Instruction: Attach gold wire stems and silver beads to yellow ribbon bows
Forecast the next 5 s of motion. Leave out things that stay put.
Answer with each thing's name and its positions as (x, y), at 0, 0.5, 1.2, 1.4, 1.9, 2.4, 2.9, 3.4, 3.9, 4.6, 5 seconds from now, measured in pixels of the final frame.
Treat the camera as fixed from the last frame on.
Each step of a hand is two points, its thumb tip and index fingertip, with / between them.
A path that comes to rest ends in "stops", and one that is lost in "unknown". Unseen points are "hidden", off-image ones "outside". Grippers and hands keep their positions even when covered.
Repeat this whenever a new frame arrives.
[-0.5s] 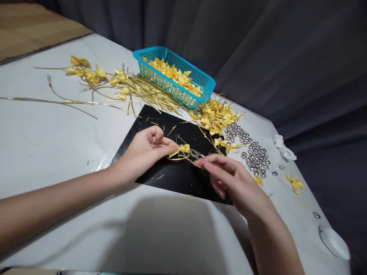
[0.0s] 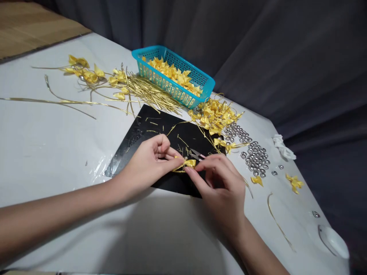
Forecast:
yellow ribbon bow with silver bead and gold wire: (189, 163) (187, 160) (181, 153) (182, 156) (192, 191) (189, 184) (190, 183) (184, 159) (182, 161) (187, 168) (187, 175)
thin gold thread: (185, 169) (185, 165) (189, 163) (197, 161) (193, 174) (202, 180) (193, 168) (182, 169) (176, 171) (189, 175) (196, 172)
left hand: (185, 160)/(163, 154) (184, 159)/(162, 153) (177, 150)/(155, 147) (179, 154)/(159, 148) (187, 189)/(176, 180) (186, 181)/(171, 165) (187, 180)/(170, 162) (182, 155)/(159, 147) (180, 157)/(159, 149) (185, 170)/(166, 156) (186, 174)/(168, 163)
right hand: (190, 167)/(194, 171) (189, 165)/(189, 169) (197, 168)/(196, 178) (213, 161)/(209, 168) (198, 163)/(194, 164) (208, 178)/(212, 187) (201, 161)/(199, 166) (191, 181)/(182, 176) (181, 184)/(175, 180) (187, 168)/(186, 163) (189, 165)/(189, 169)

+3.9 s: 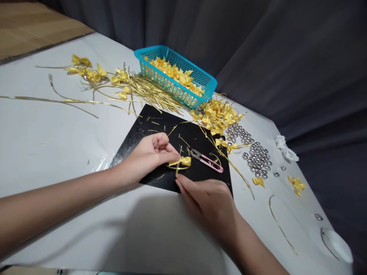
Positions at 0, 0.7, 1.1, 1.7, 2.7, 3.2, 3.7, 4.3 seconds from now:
yellow ribbon bow with silver bead and gold wire: (183, 161) (188, 168) (188, 175) (185, 170) (184, 169) (184, 170) (187, 175) (188, 185)
thin gold thread: (177, 171) (190, 175) (197, 173) (208, 168) (243, 172) (243, 172) (227, 170) (234, 166)
left hand: (181, 157)/(160, 148) (186, 170)/(167, 156) (187, 174)/(169, 162) (175, 171)/(167, 161) (175, 170)/(169, 164) (174, 170)/(169, 164) (179, 174)/(168, 164) (186, 184)/(187, 177)
right hand: (182, 184)/(176, 180) (188, 168)/(187, 163) (190, 165)/(190, 169) (250, 149)/(251, 152) (303, 174)/(320, 163) (309, 173)/(331, 161) unknown

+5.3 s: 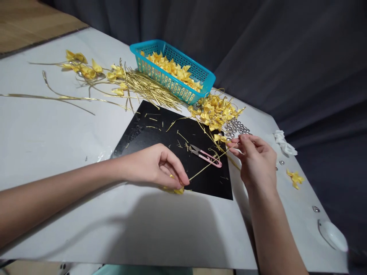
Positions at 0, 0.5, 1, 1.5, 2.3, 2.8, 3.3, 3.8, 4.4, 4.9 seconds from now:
yellow ribbon bow with silver bead and gold wire: (178, 189) (180, 171) (189, 158) (182, 162) (182, 172) (182, 174) (183, 174) (180, 179) (180, 167) (186, 161)
pink thread snips: (206, 156) (206, 156) (209, 152) (227, 166) (196, 167) (193, 168) (193, 168) (200, 168) (202, 149) (202, 149)
thin gold thread: (209, 164) (206, 152) (202, 145) (202, 148) (202, 148) (202, 149) (202, 149) (204, 149) hidden hidden
left hand: (183, 190)/(187, 187) (181, 178)/(195, 159) (186, 160)/(191, 151) (186, 156)/(187, 146) (185, 170)/(193, 155) (184, 172)/(194, 156) (185, 173)/(194, 157) (184, 173)/(194, 155) (181, 168)/(194, 147) (186, 158)/(186, 142)
right hand: (239, 132)/(241, 137) (222, 146)/(222, 147) (211, 156)/(213, 155) (225, 172)/(232, 185) (197, 168)/(209, 185) (191, 168)/(207, 185) (190, 169)/(206, 185) (199, 171)/(212, 183) (190, 163)/(192, 164) (189, 159)/(192, 162)

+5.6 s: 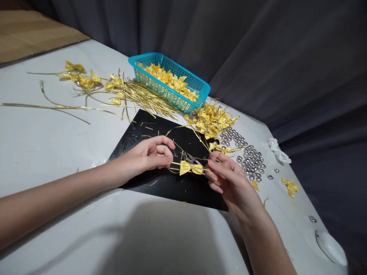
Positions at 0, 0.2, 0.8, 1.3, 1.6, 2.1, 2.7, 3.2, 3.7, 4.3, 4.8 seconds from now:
yellow ribbon bow with silver bead and gold wire: (191, 168) (193, 167) (186, 162) (186, 169) (184, 171) (195, 169) (198, 167) (191, 173) (195, 168) (185, 171) (183, 175)
left hand: (177, 160)/(174, 152) (176, 159)/(169, 152) (187, 168)/(184, 169) (189, 179)/(188, 177) (184, 170)/(182, 174) (177, 162)/(179, 163) (180, 171)/(183, 173) (176, 181)/(175, 180) (170, 174)/(168, 169) (187, 172)/(181, 180) (187, 176)/(180, 185)
right hand: (207, 162)/(213, 164) (209, 163)/(219, 162) (187, 174)/(187, 176) (190, 180)/(190, 168) (186, 178)/(184, 166) (197, 167)/(190, 163) (200, 162)/(193, 160) (193, 167)/(186, 164) (197, 163)/(191, 161) (181, 179)/(185, 167) (184, 178)/(184, 171)

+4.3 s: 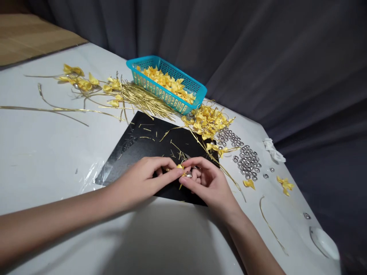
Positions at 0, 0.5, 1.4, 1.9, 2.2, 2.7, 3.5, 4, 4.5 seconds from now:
left hand: (185, 171)/(179, 180) (184, 175)/(178, 185) (180, 172)/(175, 176) (181, 169)/(178, 174) (182, 167)/(179, 172) (182, 169)/(179, 180) (180, 167)/(171, 180) stops
right hand: (178, 178)/(182, 167) (182, 178)/(181, 170) (181, 177)/(182, 173) (178, 178)/(182, 173) (178, 179)/(183, 173) (182, 177)/(186, 171) (182, 178)/(184, 173) (179, 183)/(186, 175) (183, 182)/(190, 165)

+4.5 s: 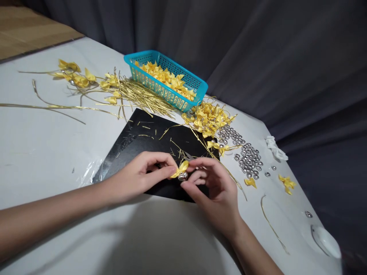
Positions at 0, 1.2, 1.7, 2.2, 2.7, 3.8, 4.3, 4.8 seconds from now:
yellow ribbon bow with silver bead and gold wire: (181, 170) (182, 164) (185, 167) (229, 126) hidden hidden hidden hidden
thin gold thread: hidden hidden hidden (185, 168) (182, 170) (173, 163) (165, 157) (187, 164)
left hand: (180, 167)/(172, 180) (187, 161)/(174, 165) (184, 166)/(175, 160) (177, 154)/(173, 152) (168, 165)/(168, 159) (174, 141)/(166, 163) (160, 130)/(161, 121) (191, 167)/(181, 152)
right hand: (183, 181)/(190, 164) (187, 170)/(184, 164) (195, 158)/(186, 163) (231, 121)/(221, 126) (197, 148)/(194, 145) (183, 179)/(166, 178) (176, 177)/(164, 173) (189, 175)/(187, 159)

